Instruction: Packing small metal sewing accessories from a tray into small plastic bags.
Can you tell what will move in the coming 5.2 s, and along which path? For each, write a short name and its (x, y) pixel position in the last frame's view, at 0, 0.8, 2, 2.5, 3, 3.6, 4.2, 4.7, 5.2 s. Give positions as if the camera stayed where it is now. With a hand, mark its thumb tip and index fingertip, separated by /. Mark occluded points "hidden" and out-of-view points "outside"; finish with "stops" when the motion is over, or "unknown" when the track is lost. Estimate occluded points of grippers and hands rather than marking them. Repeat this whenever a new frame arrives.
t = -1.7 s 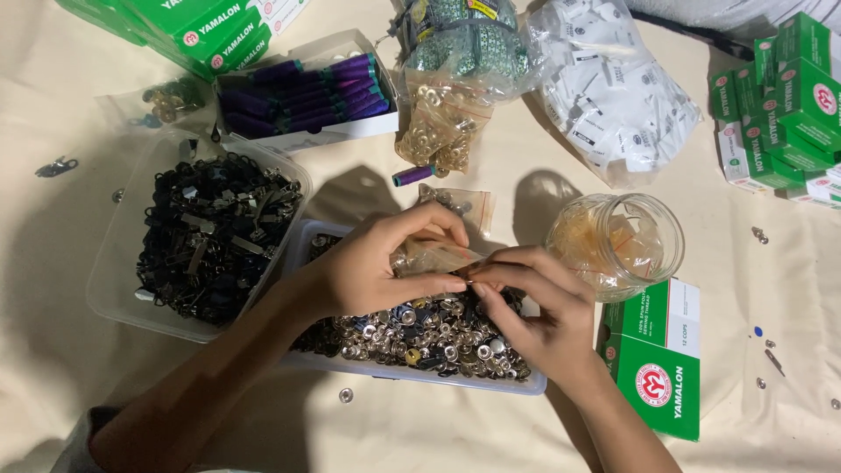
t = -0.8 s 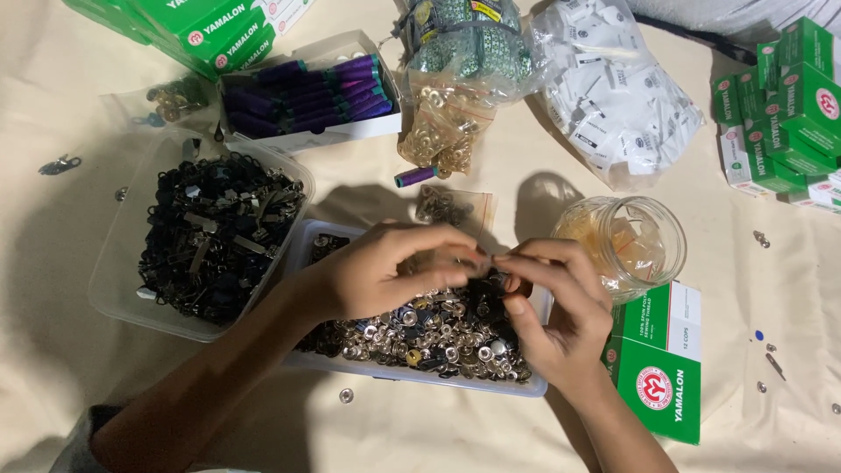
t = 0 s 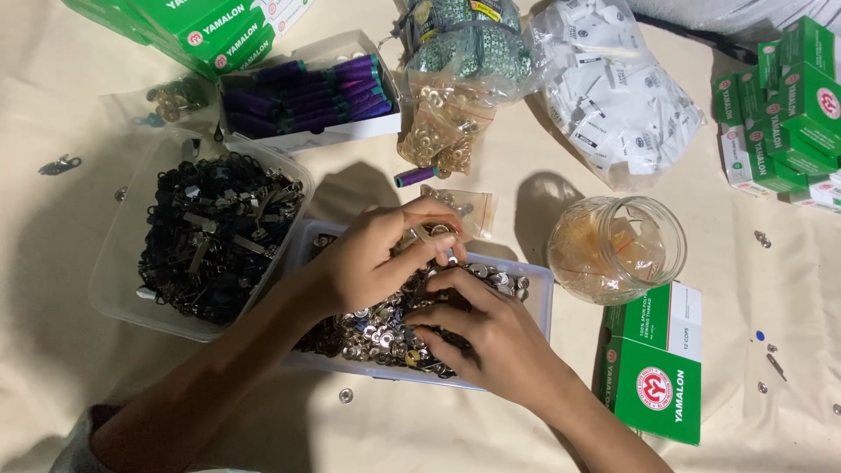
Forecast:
small clear zip bag of metal snaps: (424, 240) (423, 245) (436, 252) (424, 228) (424, 230) (431, 250) (446, 289) (447, 243) (422, 246)
left hand: (448, 241)/(461, 235) (454, 263)/(463, 245) (444, 234)/(473, 232) (452, 250)/(454, 218) (448, 239)/(457, 227) (459, 280)/(469, 241) (460, 313)/(477, 277) (456, 269)/(471, 232) (448, 263)/(454, 240)
right hand: (419, 332)/(410, 321) (384, 351)/(384, 346) (506, 284)/(504, 280) (380, 336)/(372, 309) (391, 329)/(366, 313) (495, 302)/(489, 294) (480, 296)/(480, 284) (508, 314)/(490, 267) (438, 332)/(431, 300)

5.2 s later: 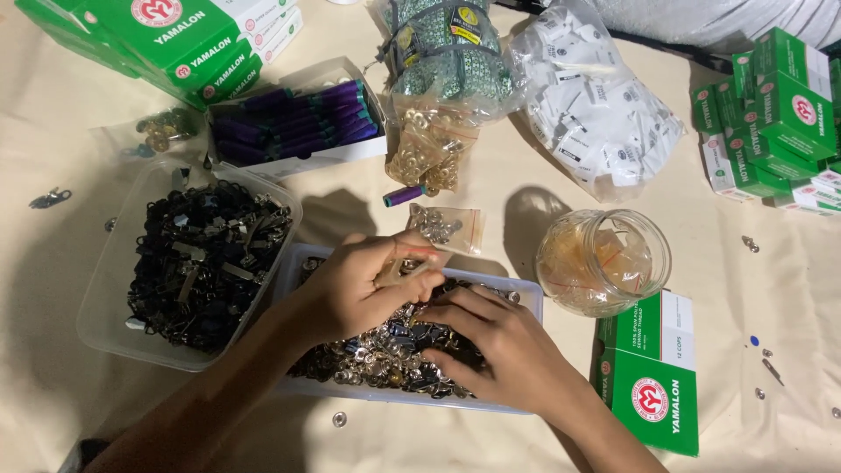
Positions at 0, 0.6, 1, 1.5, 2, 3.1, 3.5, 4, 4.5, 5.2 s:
small clear zip bag of metal snaps: (407, 267) (427, 263) (430, 274) (433, 298) (435, 291) (436, 273) stops
left hand: (433, 283)/(439, 260) (438, 284)/(446, 259) (448, 299)/(455, 273) (448, 324)/(461, 293) (449, 318)/(461, 291) (442, 294)/(452, 274) (445, 300)/(455, 276) (439, 295)/(451, 268) (441, 300)/(456, 274) (442, 300)/(453, 264)
right hand: (426, 352)/(418, 320) (431, 352)/(430, 342) (429, 348)/(433, 338) (493, 327)/(503, 322) (501, 315)/(486, 297) (454, 331)/(445, 296) (441, 388)/(443, 299) (441, 332)/(444, 305) (461, 333)/(445, 311) (457, 337)/(449, 326)

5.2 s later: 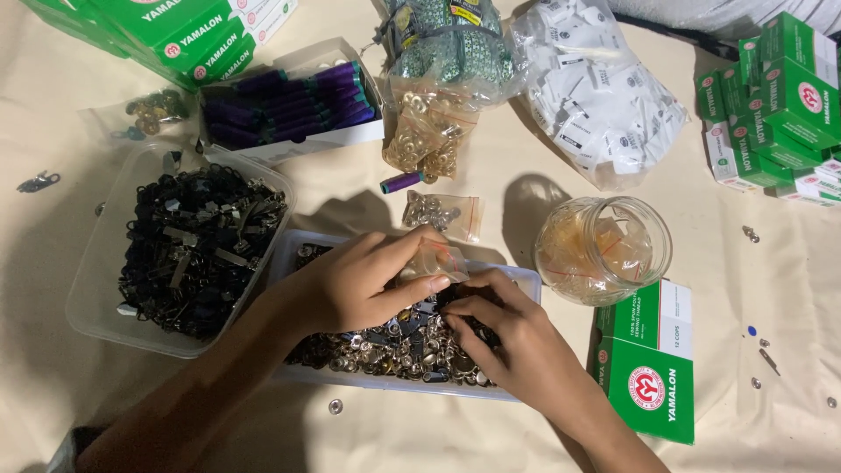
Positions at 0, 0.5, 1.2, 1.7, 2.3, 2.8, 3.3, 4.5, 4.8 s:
small clear zip bag of metal snaps: (434, 263) (434, 263) (435, 262) (434, 262) (435, 263) (426, 288) (422, 279) (424, 288) (419, 291)
left hand: (438, 287)/(450, 250) (438, 285)/(452, 257) (439, 286)/(453, 257) (438, 284)/(450, 260) (440, 285)/(450, 261) (441, 332)/(441, 283) (439, 302)/(441, 275) (440, 325)/(445, 282) (445, 323)/(447, 300)
right hand: (454, 324)/(446, 313) (448, 341)/(427, 317) (453, 320)/(455, 312) (438, 333)/(442, 308) (440, 335)/(441, 325) (451, 325)/(449, 311) (444, 340)/(440, 333) (470, 304)/(464, 303) (459, 310)/(454, 304)

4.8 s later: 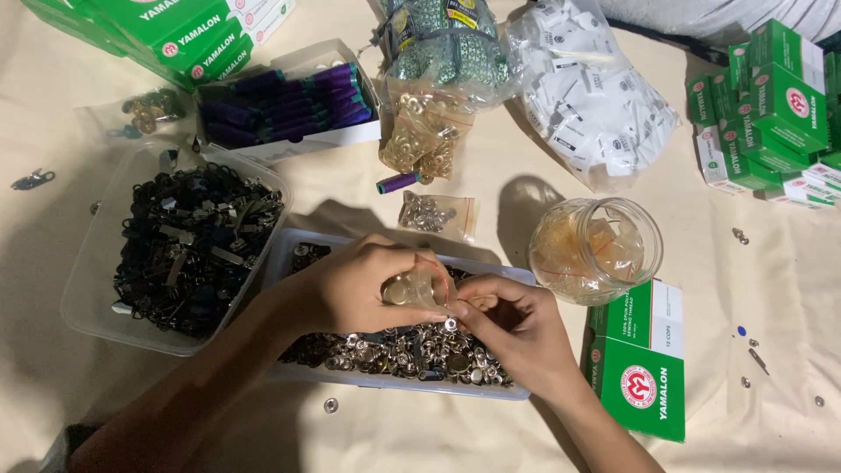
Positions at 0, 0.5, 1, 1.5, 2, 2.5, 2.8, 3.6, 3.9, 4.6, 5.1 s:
small clear zip bag of metal snaps: (415, 289) (413, 287) (413, 294) (425, 295) (422, 300) (418, 261) (417, 267) (420, 273) (421, 274) (421, 283) (426, 301)
left hand: (440, 321)/(442, 298) (430, 309)/(439, 299) (425, 316)/(435, 302) (438, 326)/(449, 290) (439, 331)/(443, 288) (442, 288)/(439, 263) (443, 297)/(440, 267) (443, 304)/(445, 266) (443, 304)/(446, 268) (444, 329)/(445, 288) (443, 327)/(454, 287)
right hand: (455, 309)/(449, 303) (457, 312)/(447, 296) (447, 317)/(440, 300) (478, 303)/(477, 287) (464, 325)/(450, 305) (423, 349)/(418, 321) (435, 343)/(428, 317) (434, 334)/(433, 323) (433, 338)/(423, 318) (454, 311)/(453, 307) (485, 311)/(485, 303)

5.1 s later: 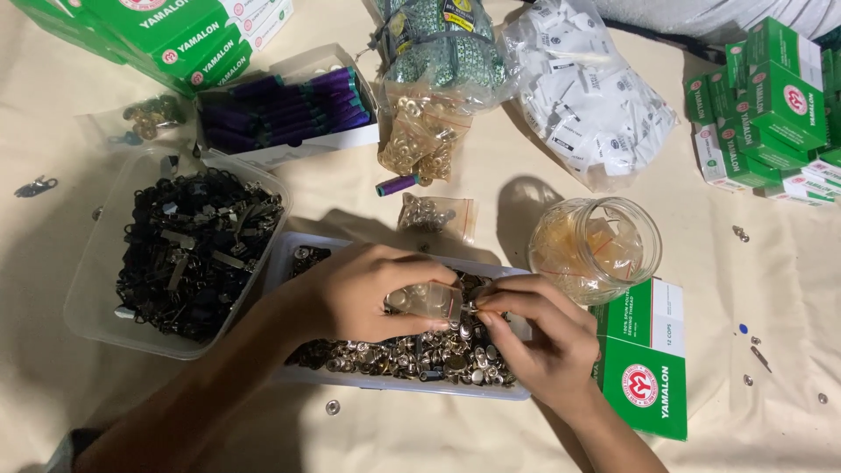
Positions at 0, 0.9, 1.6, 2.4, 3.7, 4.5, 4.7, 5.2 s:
small clear zip bag of metal snaps: (424, 302) (405, 260) (402, 240) (421, 301) (413, 310) (404, 278) stops
left hand: (442, 328)/(453, 288) (432, 281)/(431, 259) (433, 260)/(434, 241) (418, 305)/(418, 292) (443, 334)/(444, 316) (426, 289)/(441, 276) stops
right hand: (483, 311)/(483, 304) (476, 298)/(468, 288) (460, 305)/(460, 295) (454, 310)/(449, 305) (448, 329)/(457, 318) (439, 308)/(428, 290) (430, 304)/(427, 289) (434, 295)/(437, 300)

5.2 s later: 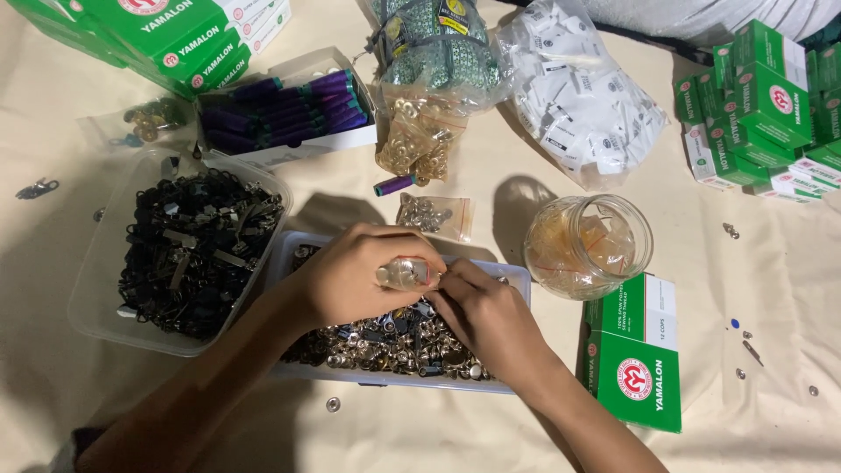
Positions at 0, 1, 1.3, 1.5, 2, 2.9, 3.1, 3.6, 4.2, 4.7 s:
small clear zip bag of metal snaps: (406, 273) (402, 270) (416, 294) (414, 302) (410, 274) (412, 264) (416, 280) (415, 305) (419, 252) (417, 239)
left hand: (430, 285)/(441, 271) (434, 291)/(441, 278) (443, 321)/(438, 293) (445, 326)/(438, 297) (440, 309)/(439, 281) (440, 287)/(442, 261) (439, 325)/(445, 278) (436, 336)/(408, 313) (431, 276)/(445, 257) (428, 256)/(441, 241)
right hand: (433, 290)/(435, 296) (454, 292)/(450, 277) (469, 295)/(465, 282) (452, 315)/(444, 292) (490, 282)/(485, 273) (452, 310)/(456, 301) (484, 290)/(484, 286) (450, 331)/(441, 304) (481, 306)/(474, 278) (459, 311)/(455, 286)

